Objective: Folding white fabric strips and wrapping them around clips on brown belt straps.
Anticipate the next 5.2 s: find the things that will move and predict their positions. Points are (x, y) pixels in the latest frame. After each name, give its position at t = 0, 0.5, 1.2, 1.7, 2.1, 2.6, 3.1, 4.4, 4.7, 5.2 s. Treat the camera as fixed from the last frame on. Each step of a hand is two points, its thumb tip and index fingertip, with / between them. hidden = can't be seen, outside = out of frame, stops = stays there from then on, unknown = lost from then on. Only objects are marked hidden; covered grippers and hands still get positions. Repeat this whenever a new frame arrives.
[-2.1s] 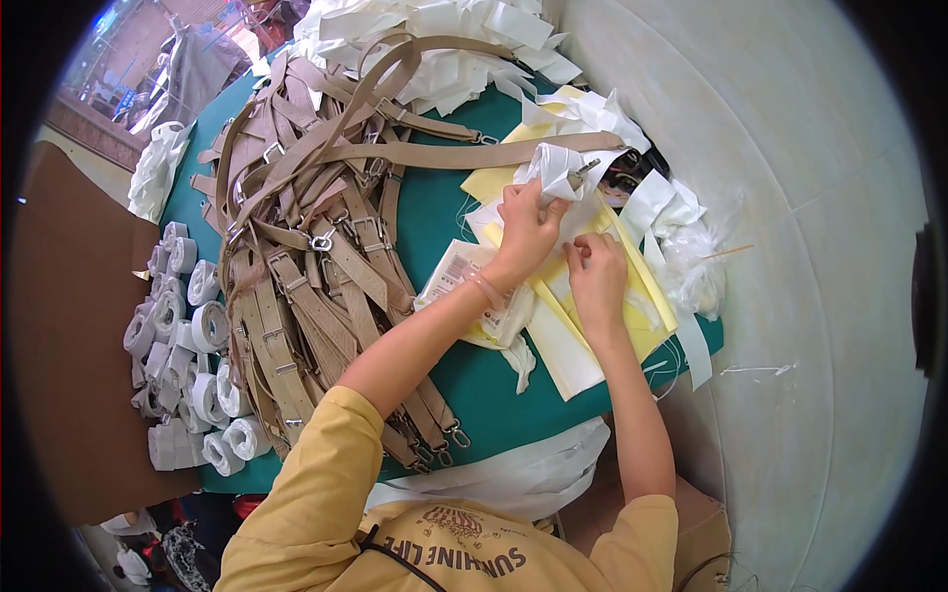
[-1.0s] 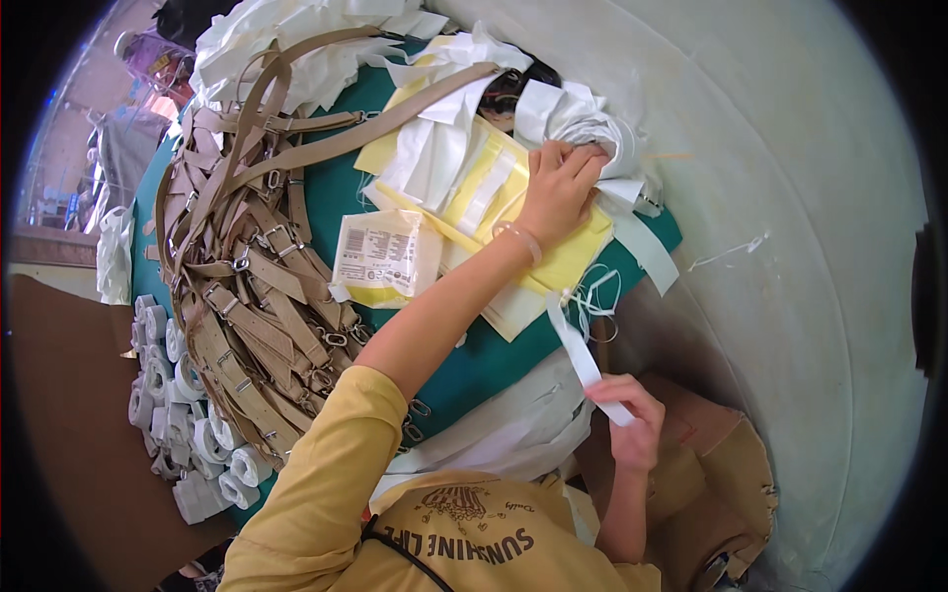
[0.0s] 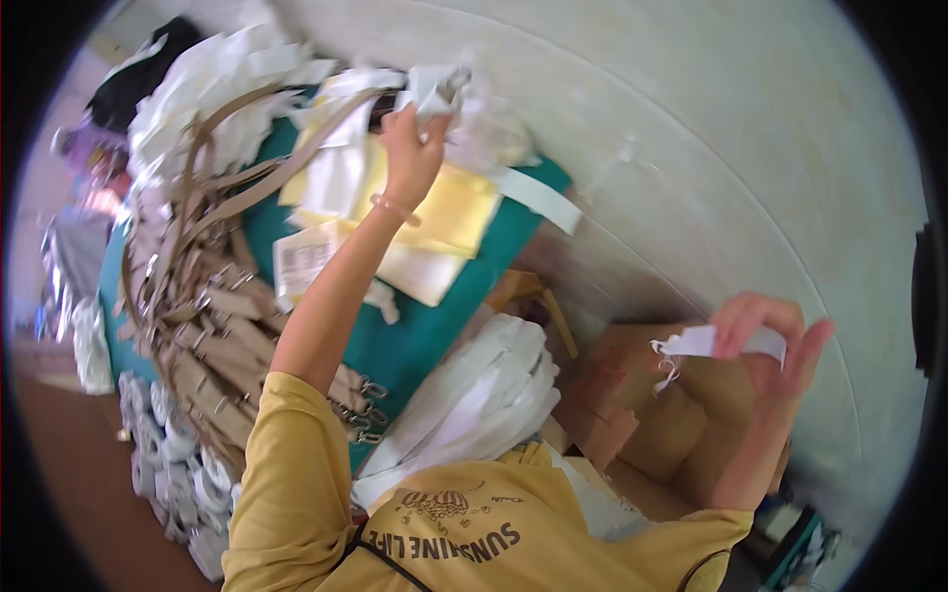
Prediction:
white-wrapped strap with metal clip: (431, 92) (318, 130) (416, 212) (421, 213) (402, 199) (425, 216) (420, 217) (374, 261) (423, 281) (429, 372)
white adhesive strip: (718, 342) (488, 315) (476, 318) (469, 328) (570, 320) (476, 240) (480, 239) (427, 224) (404, 331) (421, 369)
left hand: (445, 122)/(435, 106) (349, 169)/(335, 153) (427, 246)/(415, 220) (431, 246)/(419, 220) (423, 219)/(414, 212) (424, 249)/(435, 241) (411, 254)/(420, 244) (411, 325)/(394, 281) (403, 359)/(401, 326) (433, 389)/(434, 361)
right hand: (844, 325)/(734, 355) (540, 202)/(479, 311) (496, 329)/(510, 298) (473, 337)/(479, 338) (566, 307)/(560, 311) (438, 234)/(451, 235) (457, 234)/(479, 219) (374, 329)/(406, 268) (433, 298)/(436, 275) (432, 360)/(432, 366)

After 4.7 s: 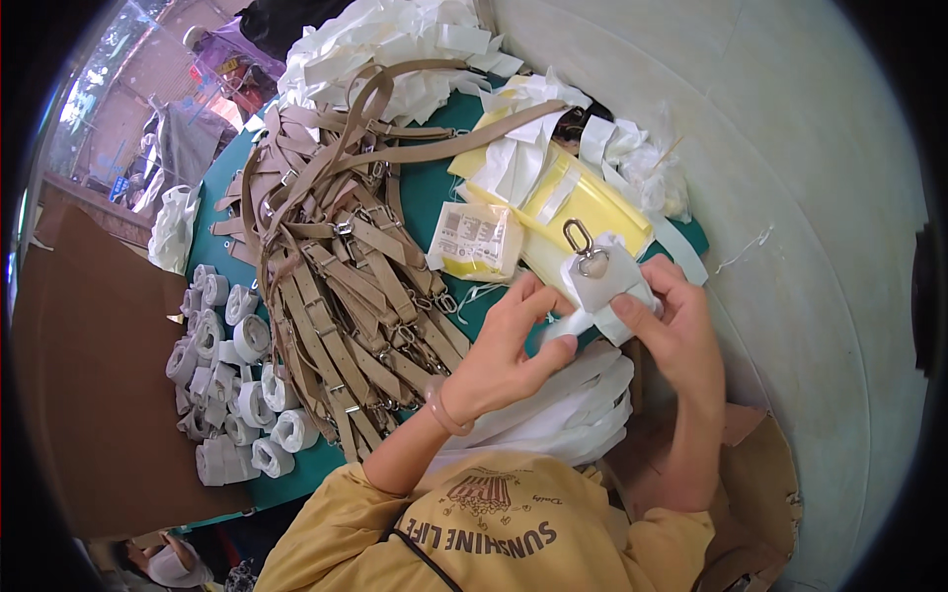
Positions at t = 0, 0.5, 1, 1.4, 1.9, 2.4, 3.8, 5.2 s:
white-wrapped strap with metal clip: (607, 287) (570, 367) (535, 391) (529, 387) (535, 386) (538, 381) (483, 392) hidden
white adhesive strip: (575, 323) (564, 362) (551, 435) (552, 423) (555, 420) (543, 379) hidden hidden
left hand: (567, 346)/(569, 319) (579, 381)/(569, 360) (545, 378)/(555, 382) (540, 378)/(553, 377) (540, 402)/(543, 383) (547, 414)/(542, 391) (495, 428)/(476, 396) (508, 342)/(501, 336)
right hand: (615, 303)/(615, 286) (582, 357)/(570, 364) (561, 413)/(553, 406) (550, 400)/(551, 396) (546, 404)/(555, 400) (546, 399)/(562, 396) (495, 399)/(498, 387) (519, 343)/(509, 285)

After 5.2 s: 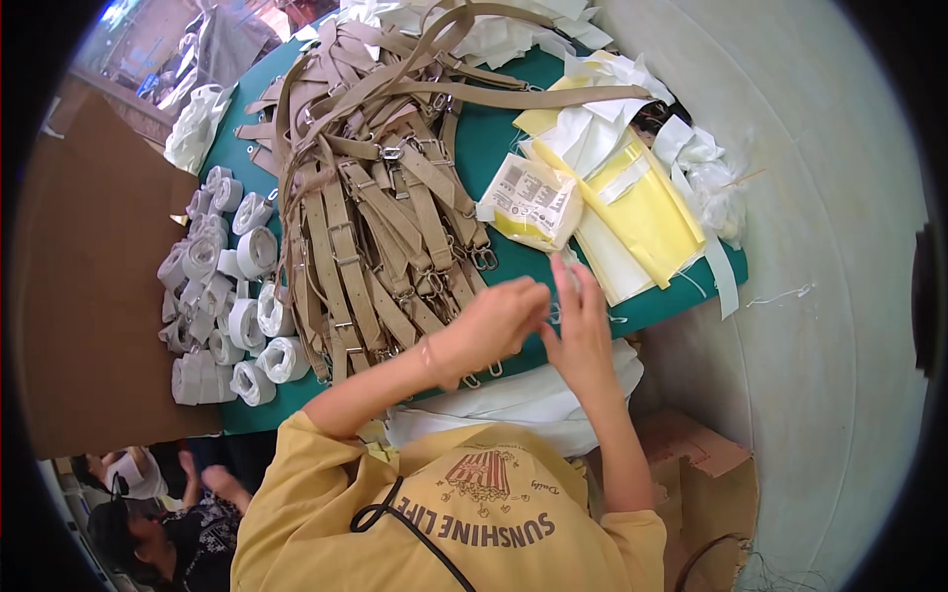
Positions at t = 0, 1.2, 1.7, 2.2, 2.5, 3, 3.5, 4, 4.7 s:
white-wrapped strap with metal clip: hidden (625, 383) (648, 406) (624, 401) (676, 420) (658, 435) (640, 413) (679, 407) (699, 358)
left hand: (543, 317)/(537, 309) (613, 396)/(616, 374) (665, 406)/(658, 390) (693, 384)/(666, 375) (758, 410)/(748, 372) (863, 314)/(728, 450) (767, 397)/(725, 412) (824, 380)/(761, 427) (805, 307)/(787, 310)
right hand: (549, 320)/(560, 258) (657, 373)/(660, 374) (674, 407)/(673, 377) (580, 407)/(584, 381) (639, 405)/(625, 377) (712, 337)/(738, 302) (664, 320)/(673, 289) (700, 323)/(723, 285) (711, 344)/(668, 316)

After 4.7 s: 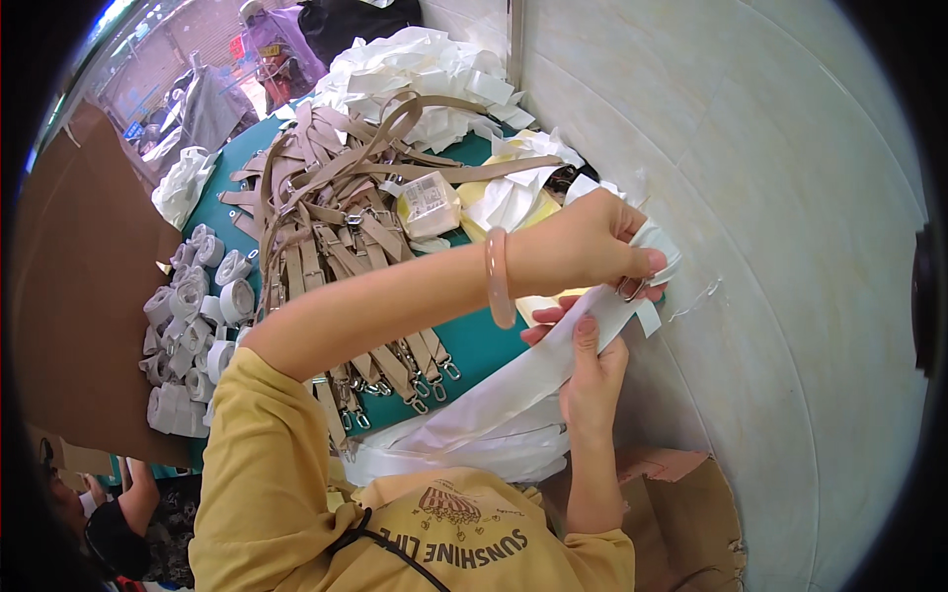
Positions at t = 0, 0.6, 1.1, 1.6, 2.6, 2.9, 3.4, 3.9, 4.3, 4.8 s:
white-wrapped strap with metal clip: (585, 329) (606, 324) (632, 384) (635, 342) (707, 346) (690, 402) (662, 459) (683, 357) (667, 363) (659, 421)
left hand: (661, 265)/(653, 277) (657, 244)/(634, 248) (591, 410)/(590, 381) (580, 350)/(591, 330) (714, 349)/(705, 331) (635, 412)/(665, 395) (638, 489)/(636, 476) (689, 370)/(698, 343) (644, 389)/(649, 360) (613, 458)/(641, 424)
right hand: (590, 314)/(559, 308) (592, 374)/(531, 367) (730, 404)/(686, 339) (796, 411)/(832, 357) (644, 449)/(620, 444) (714, 448)/(670, 440) (721, 422)/(705, 359) (621, 433)/(625, 409) (680, 486)/(662, 419) (661, 453)/(653, 427)

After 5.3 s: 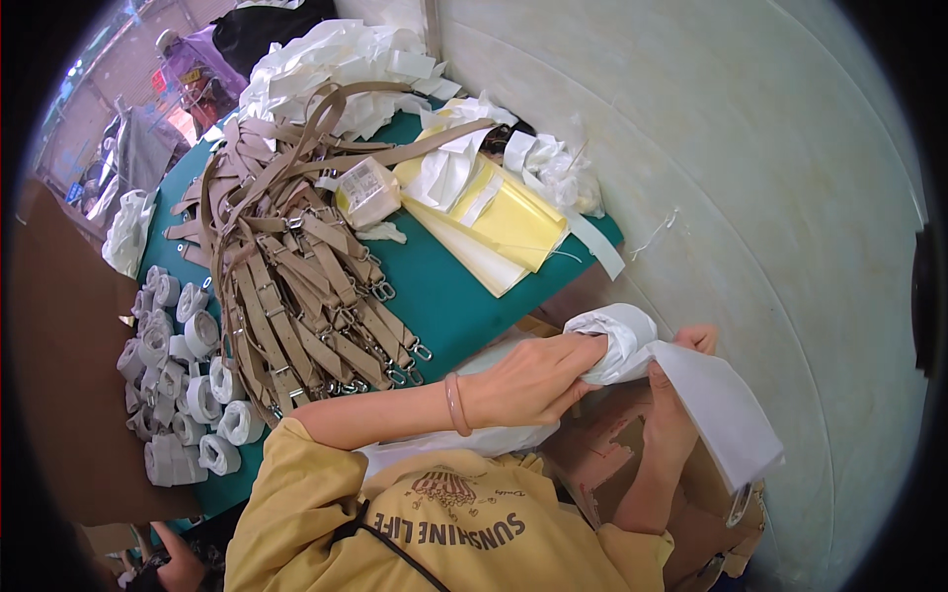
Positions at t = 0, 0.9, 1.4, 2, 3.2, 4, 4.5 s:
white-wrapped strap with metal clip: (615, 343) (573, 310) (502, 306) (476, 131) (499, 153) stops
yellow backing sheet: (489, 218) (489, 218) (489, 218) (496, 219) (478, 201) stops
left hand: (588, 390)/(600, 360) (548, 362)/(549, 336) (496, 339)/(511, 319) (489, 154)/(486, 141) (507, 180)/(501, 161) stops
right hand: (645, 357)/(662, 366) (578, 324)/(594, 303) (499, 338)/(507, 321) (478, 223)/(494, 223) (532, 237)/(537, 242) (524, 239)/(532, 234) (518, 242)/(533, 248)

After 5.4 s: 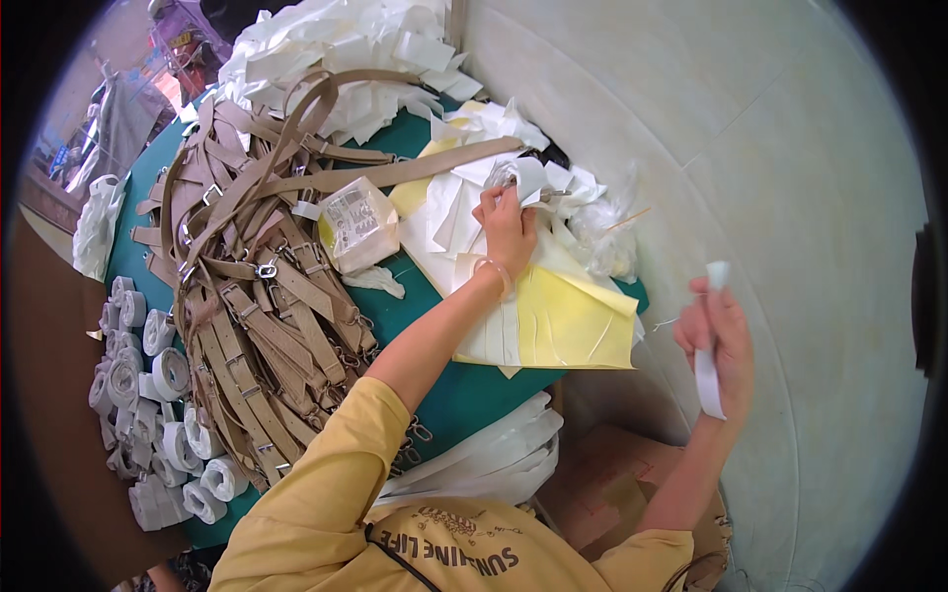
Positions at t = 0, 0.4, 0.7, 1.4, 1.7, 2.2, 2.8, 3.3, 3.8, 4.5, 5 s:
white-wrapped strap with metal clip: (518, 181) (543, 195) (526, 281) (508, 288) (502, 286) (459, 300) (464, 326) (461, 336) (471, 342) (504, 413) (471, 458)
white adhesive strip: (709, 348) (629, 279) (553, 329) (547, 329) (544, 331) (490, 333) (519, 354) (504, 339) (499, 350) hidden hidden
left hand: (530, 211)/(525, 191) (541, 194)/(547, 196) (509, 300)/(517, 297) (492, 320)/(506, 284) (490, 316)/(499, 285) (449, 339)/(460, 310) (459, 371)/(464, 334) (468, 386)/(466, 368) (484, 399)/(476, 356) (506, 402)/(480, 375) (465, 437)/(470, 443)
right hand: (717, 290)/(693, 270) (661, 236)/(597, 243) (533, 310)/(532, 305) (515, 316)/(521, 310) (507, 320)/(515, 310) (490, 351)/(514, 309) (490, 378)/(513, 363) (505, 389)/(517, 366) (479, 400)/(500, 361) (507, 402)/(500, 378) (513, 444)/(515, 417)

